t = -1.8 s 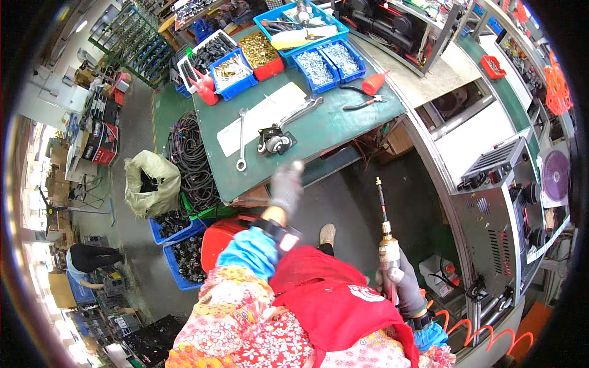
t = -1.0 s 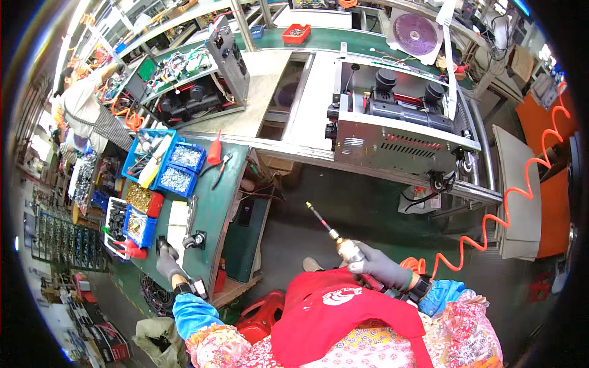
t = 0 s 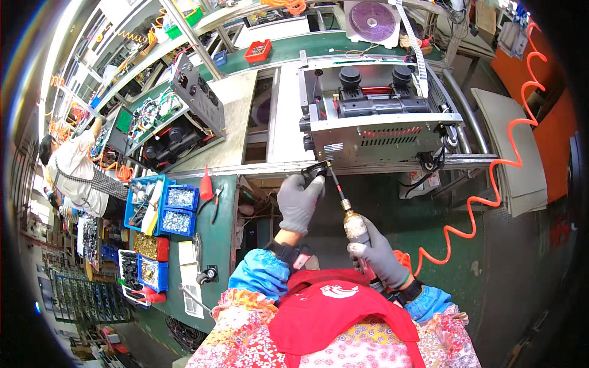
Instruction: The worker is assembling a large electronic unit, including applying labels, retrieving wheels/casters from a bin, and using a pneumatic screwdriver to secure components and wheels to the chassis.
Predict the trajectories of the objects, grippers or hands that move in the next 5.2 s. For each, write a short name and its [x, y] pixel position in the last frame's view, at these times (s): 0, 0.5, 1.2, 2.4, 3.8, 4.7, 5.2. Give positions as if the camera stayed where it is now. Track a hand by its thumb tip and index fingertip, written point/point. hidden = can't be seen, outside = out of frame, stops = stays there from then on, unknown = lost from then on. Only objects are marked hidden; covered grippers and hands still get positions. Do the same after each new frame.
pneumatic screwdriver: [356, 230] [343, 207] [339, 206] [339, 204] [360, 237] [351, 201] [347, 200]
black swivel caster wheel: [315, 172] [322, 142] [321, 139] [320, 142] [324, 154] stops
left hand: [318, 173]/[313, 188] [325, 149]/[319, 162] [324, 146]/[320, 159] [323, 150]/[319, 156] [311, 167]/[315, 167] [347, 194]/[352, 190] [341, 190]/[347, 188]
right hand: [351, 248]/[353, 221] [337, 215]/[342, 195] [336, 213]/[336, 200] [332, 213]/[339, 195] [367, 248]/[353, 236] [346, 210]/[347, 193] [341, 206]/[342, 195]

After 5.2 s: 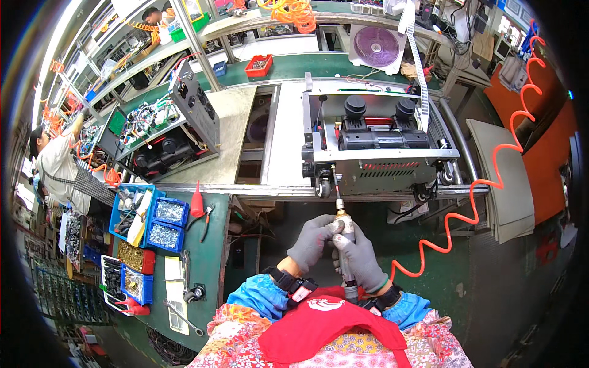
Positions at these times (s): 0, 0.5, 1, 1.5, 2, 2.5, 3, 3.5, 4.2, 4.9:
pneumatic screwdriver: [345, 232] [345, 228] [323, 260] [286, 266] [269, 269] [265, 281] [287, 299] [294, 308] [304, 302] [320, 290]
black swivel caster wheel: [194, 293] [194, 293] [194, 293] [194, 293] [194, 293] [194, 293] [194, 293] [194, 293] [201, 290] [281, 238]
brass screw: hidden hidden hidden hidden hidden hidden [248, 256] [245, 269] [255, 264] [289, 234]
left hand: [340, 223]/[345, 220] [339, 219]/[344, 218] [187, 241]/[187, 240] [146, 255]/[138, 250] [136, 255]/[135, 254] [144, 251]/[145, 251] [235, 249]/[241, 245] [234, 264]/[242, 259] [197, 285]/[189, 294] [284, 241]/[275, 251]
right hand: [339, 238]/[340, 226] [340, 235]/[339, 224] [320, 271]/[320, 248] [282, 275]/[283, 259] [265, 279]/[266, 264] [264, 293]/[261, 272] [288, 314]/[281, 289] [303, 314]/[293, 306] [307, 311]/[303, 297] [316, 304]/[319, 278]

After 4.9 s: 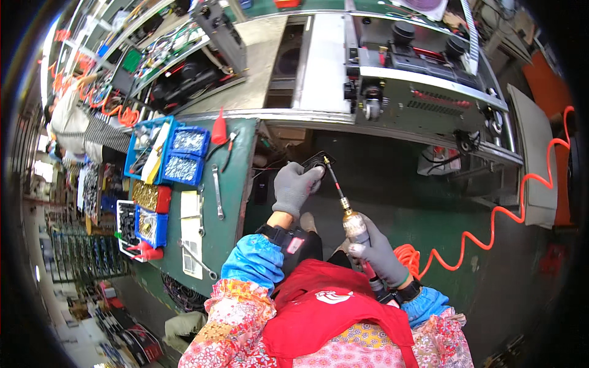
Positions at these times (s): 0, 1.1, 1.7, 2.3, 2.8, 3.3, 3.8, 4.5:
pneumatic screwdriver: [356, 231] [363, 182] [362, 179] [362, 179] [364, 177] [380, 215] [382, 226] [384, 225]
black swivel caster wheel: [315, 166] [361, 125] [365, 124] [366, 124] [365, 123] [371, 130] stops
left hand: [318, 169]/[306, 181] [359, 128]/[354, 131] [362, 129]/[354, 136] [362, 126]/[353, 129] [359, 129]/[353, 132] [346, 148]/[350, 146] [357, 156]/[360, 154] [360, 156]/[364, 155]
right hand: [351, 247]/[355, 216] [359, 187]/[364, 174] [358, 184]/[360, 173] [358, 182]/[360, 174] [357, 183]/[363, 171] [374, 227]/[378, 203] [376, 241]/[384, 215] [385, 235]/[376, 215]

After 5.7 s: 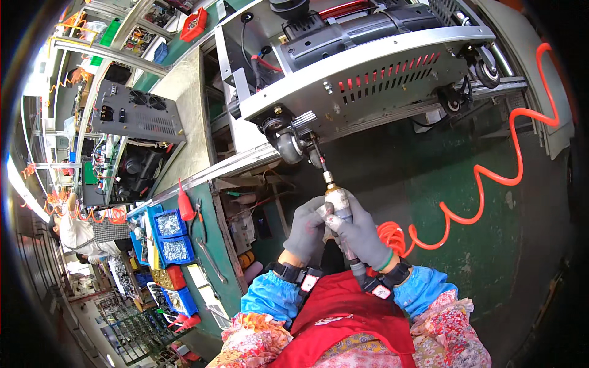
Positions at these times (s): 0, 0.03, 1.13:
pneumatic screwdriver: [340, 207] [340, 207] [432, 250]
left hand: [329, 202]/[338, 202] [329, 202]/[338, 202] [325, 226]/[323, 214]
right hand: [330, 216]/[336, 191] [330, 216]/[336, 191] [426, 268]/[439, 233]

